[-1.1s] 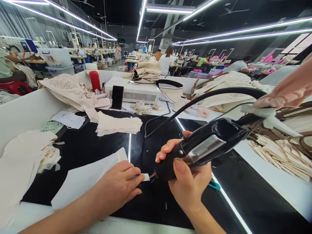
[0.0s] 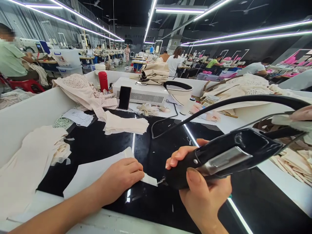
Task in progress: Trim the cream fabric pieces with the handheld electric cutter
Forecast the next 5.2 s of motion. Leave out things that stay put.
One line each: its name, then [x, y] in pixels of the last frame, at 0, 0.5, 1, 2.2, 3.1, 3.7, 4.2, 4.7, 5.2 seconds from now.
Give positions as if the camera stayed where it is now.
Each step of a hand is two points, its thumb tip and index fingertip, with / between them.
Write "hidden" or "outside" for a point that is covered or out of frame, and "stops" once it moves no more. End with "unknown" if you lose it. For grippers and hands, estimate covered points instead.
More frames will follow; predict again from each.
black handheld electric cutter: [220, 157] [220, 157] [202, 140] [205, 144] [207, 148] [212, 152] [204, 140] [223, 142] [227, 145]
cream fabric piece: [101, 170] [101, 169] [99, 167] [97, 168] [98, 168] [100, 168] [129, 173] [114, 186] [123, 188]
left hand: [139, 175]/[142, 180] [140, 183]/[144, 181] [144, 193]/[145, 184] [144, 194]/[144, 183] [142, 190]/[142, 182] [141, 183]/[144, 179] [126, 169]/[131, 170] [154, 182]/[159, 173] outside
right hand: [186, 161]/[199, 142] [187, 162]/[199, 142] [175, 144]/[187, 128] [176, 147]/[190, 133] [176, 154]/[188, 136] [180, 155]/[193, 139] [178, 140]/[188, 136] [195, 144]/[203, 140] [197, 147]/[207, 141]

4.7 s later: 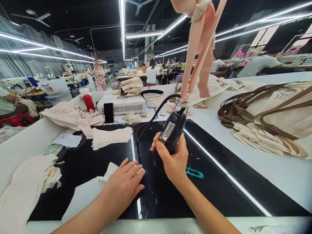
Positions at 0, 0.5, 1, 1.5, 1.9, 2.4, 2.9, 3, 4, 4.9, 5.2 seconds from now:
black handheld electric cutter: [171, 133] [175, 134] [163, 137] [151, 136] [142, 134] [133, 135] [130, 137] [134, 134] [132, 135] [133, 139] [134, 139]
cream fabric piece: [95, 189] [103, 188] [111, 181] [113, 194] [111, 193] [107, 195] [108, 195] [108, 195] [107, 195] [107, 198] [105, 199]
left hand: [141, 183]/[144, 174] outside [105, 186]/[112, 185] [123, 177]/[128, 166] [125, 186]/[128, 171] [124, 187]/[128, 168] [122, 186]/[126, 173] [121, 185]/[122, 176] [120, 185]/[119, 177] [119, 184]/[121, 176] [117, 184]/[121, 175]
right hand: [154, 139]/[161, 135] [157, 141]/[164, 135] [147, 145]/[155, 139] [136, 143]/[143, 138] [129, 140]/[134, 136] [119, 143]/[125, 138] [115, 145]/[122, 141] [119, 143]/[125, 140] [119, 142]/[126, 139] [117, 147]/[124, 141] [118, 147]/[125, 141]

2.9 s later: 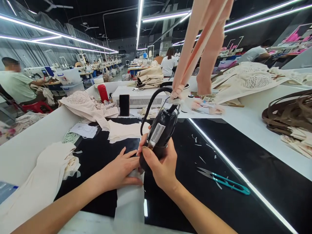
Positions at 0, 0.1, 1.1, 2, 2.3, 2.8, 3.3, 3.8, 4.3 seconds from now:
black handheld electric cutter: [160, 136] [166, 133] [162, 134] [164, 139] [165, 139] [167, 136] [163, 137] [161, 142] [168, 132]
cream fabric piece: [131, 198] [131, 198] [130, 198] [129, 201] [127, 201] [128, 200] [128, 200] [128, 201] [132, 206]
left hand: [140, 185]/[145, 173] [139, 184]/[140, 175] [138, 184]/[137, 175] [137, 183]/[139, 174] [135, 183]/[139, 173] [136, 182]/[140, 176] [136, 184]/[142, 175] [135, 182]/[146, 172] [129, 188]/[133, 186]
right hand: [141, 144]/[148, 139] [146, 142]/[152, 139] [145, 141]/[153, 137] [145, 147]/[152, 140] [145, 147]/[152, 141] [147, 144]/[153, 140] [145, 144]/[150, 141] [142, 148]/[147, 143] [146, 139]/[158, 133]

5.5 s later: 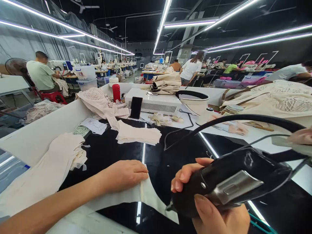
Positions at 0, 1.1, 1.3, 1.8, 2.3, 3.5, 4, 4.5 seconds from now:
black handheld electric cutter: [227, 182] [190, 140] [187, 140] [194, 146] [195, 148] [192, 152] [215, 163] [238, 188]
cream fabric piece: [124, 196] [129, 199] [129, 199] [127, 198] [126, 197] [126, 195] [126, 190] [116, 183]
left hand: [143, 177]/[147, 180] [142, 179]/[149, 180] [142, 178]/[149, 179] [141, 179]/[147, 181] [141, 179]/[146, 180] [141, 188]/[146, 191] [144, 191]/[147, 192] [150, 201]/[153, 204]
right hand: [197, 185]/[197, 164] [164, 139]/[173, 132] [163, 141]/[171, 134] [168, 144]/[176, 134] [169, 147]/[178, 137] [168, 154]/[177, 145] [183, 162]/[192, 150] [198, 190]/[209, 169]

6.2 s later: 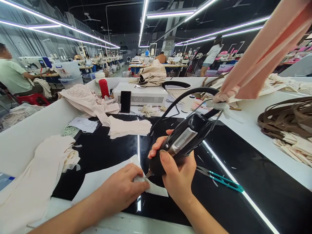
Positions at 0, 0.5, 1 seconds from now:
black handheld electric cutter: [181, 142] [189, 130] [215, 125]
cream fabric piece: [111, 177] [115, 179] [131, 159]
left hand: [141, 186]/[149, 186] [145, 176]/[145, 174] [135, 129]/[136, 130]
right hand: [157, 146]/[166, 140] [172, 142]/[184, 127] [133, 161]/[132, 151]

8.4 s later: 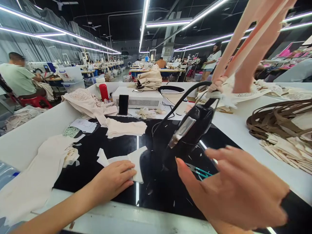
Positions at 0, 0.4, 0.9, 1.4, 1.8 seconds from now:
black handheld electric cutter: [191, 132] [166, 134] [182, 133] [181, 146] [173, 147]
left hand: [132, 180]/[137, 174] [135, 187]/[140, 180] [137, 183]/[137, 183] [139, 179]/[140, 183] [135, 178]/[139, 183]
right hand: [173, 156]/[194, 151] [145, 141]/[171, 118] [155, 142]/[171, 135] [156, 154]/[166, 148] [149, 155]/[158, 146]

